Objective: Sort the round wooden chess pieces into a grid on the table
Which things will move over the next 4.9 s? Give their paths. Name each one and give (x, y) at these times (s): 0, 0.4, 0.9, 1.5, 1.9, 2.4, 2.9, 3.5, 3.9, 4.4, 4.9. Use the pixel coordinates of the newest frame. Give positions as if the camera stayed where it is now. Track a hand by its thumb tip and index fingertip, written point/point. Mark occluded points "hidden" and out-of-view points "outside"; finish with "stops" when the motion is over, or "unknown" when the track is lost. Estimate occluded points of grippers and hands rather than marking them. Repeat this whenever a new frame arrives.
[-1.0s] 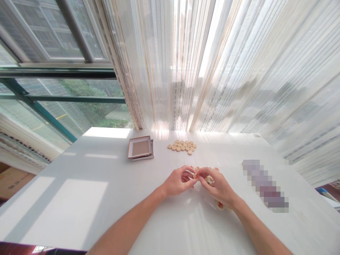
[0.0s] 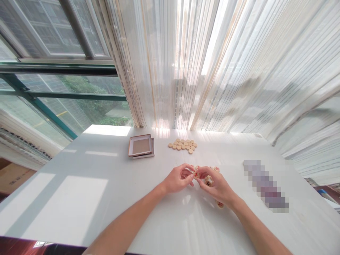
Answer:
left hand: (196, 176)/(195, 173) (198, 180)/(196, 172) (198, 180)/(196, 172) (198, 182)/(197, 174) (199, 182)/(197, 174) (199, 180)/(197, 173) (199, 180)/(196, 173) (197, 176)/(196, 173) (198, 179)/(196, 173) (198, 181)/(197, 174) (199, 183)/(197, 174)

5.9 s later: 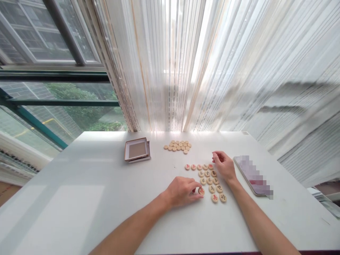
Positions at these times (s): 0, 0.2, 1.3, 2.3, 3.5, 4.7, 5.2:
round wooden chess piece with black character: (166, 147) (166, 147) (166, 147) (166, 148) (192, 168) stops
left hand: (202, 197)/(202, 191) (206, 201)/(204, 194) (202, 192)/(206, 192) (172, 157)/(169, 149) (190, 168)/(193, 168) (191, 171)/(190, 168) (191, 171)/(189, 169)
right hand: (214, 153)/(213, 154) (214, 154)/(213, 154) (212, 154)/(211, 154) (213, 154)/(211, 154) (194, 174)/(192, 169) stops

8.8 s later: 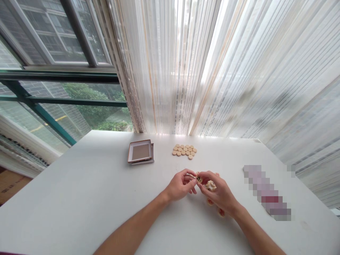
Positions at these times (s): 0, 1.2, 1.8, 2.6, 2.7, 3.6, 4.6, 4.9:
round wooden chess piece with black character: (199, 178) (198, 177) (196, 180) (198, 185) (197, 185) (206, 206) (207, 212) (208, 212)
left hand: (198, 180)/(197, 178) (198, 180)/(198, 179) (199, 180)/(194, 180) (199, 182)/(194, 181) (199, 183)/(195, 181) (211, 211)/(212, 208) (210, 212)/(209, 210) (210, 214)/(209, 208)
right hand: (200, 184)/(198, 178) (202, 180)/(198, 179) (208, 173)/(206, 174) (223, 160)/(220, 164) (224, 160)/(220, 163) (225, 160)/(220, 164) (222, 160)/(219, 163) (222, 160)/(219, 163)

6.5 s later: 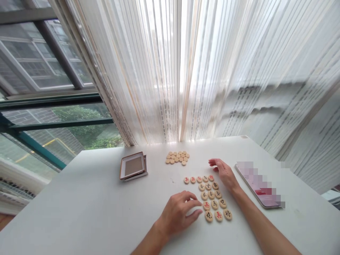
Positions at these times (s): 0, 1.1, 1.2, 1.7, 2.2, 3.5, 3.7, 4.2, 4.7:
round wooden chess piece with black character: (168, 161) (168, 162) (168, 162) (168, 164) (168, 165) (188, 185) (189, 185) (191, 186) (191, 189)
left hand: (200, 211)/(202, 206) (168, 169)/(170, 163) (169, 169)/(170, 162) (168, 167)/(170, 164) (169, 168)/(172, 165) (190, 191)/(188, 189) (189, 190)/(190, 189) (189, 191)/(190, 187) (189, 194)/(190, 187)
right hand: (217, 160)/(209, 162) (213, 162)/(208, 164) (213, 162)/(208, 164) (213, 162)/(209, 165) (210, 164)/(208, 165) (195, 190)/(188, 186) stops

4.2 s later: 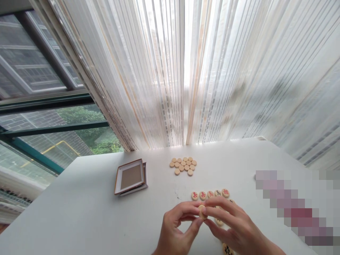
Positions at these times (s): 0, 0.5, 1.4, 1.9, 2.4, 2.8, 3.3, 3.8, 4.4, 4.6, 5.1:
round wooden chess piece with black character: (202, 211) (203, 215) (201, 211) (196, 208) (197, 206) (199, 210) (199, 210) (200, 212) (200, 212) (198, 208) (195, 210)
left hand: (201, 219)/(202, 213) (200, 223)/(203, 214) (199, 219)/(201, 204) (196, 210)/(195, 204) (198, 211)/(198, 201) (199, 214)/(198, 205) (200, 219)/(200, 206) (203, 220)/(201, 207) (203, 220)/(201, 206) (201, 218)/(199, 202) (200, 215)/(196, 206)
right hand: (211, 218)/(202, 211) (212, 220)/(202, 214) (207, 217)/(200, 207) (210, 214)/(204, 205) (208, 212)/(200, 202) (206, 216)/(198, 205) (206, 214)/(199, 207) (203, 214)/(203, 210) (205, 211)/(201, 208) (205, 214)/(199, 205) (203, 218)/(197, 211)

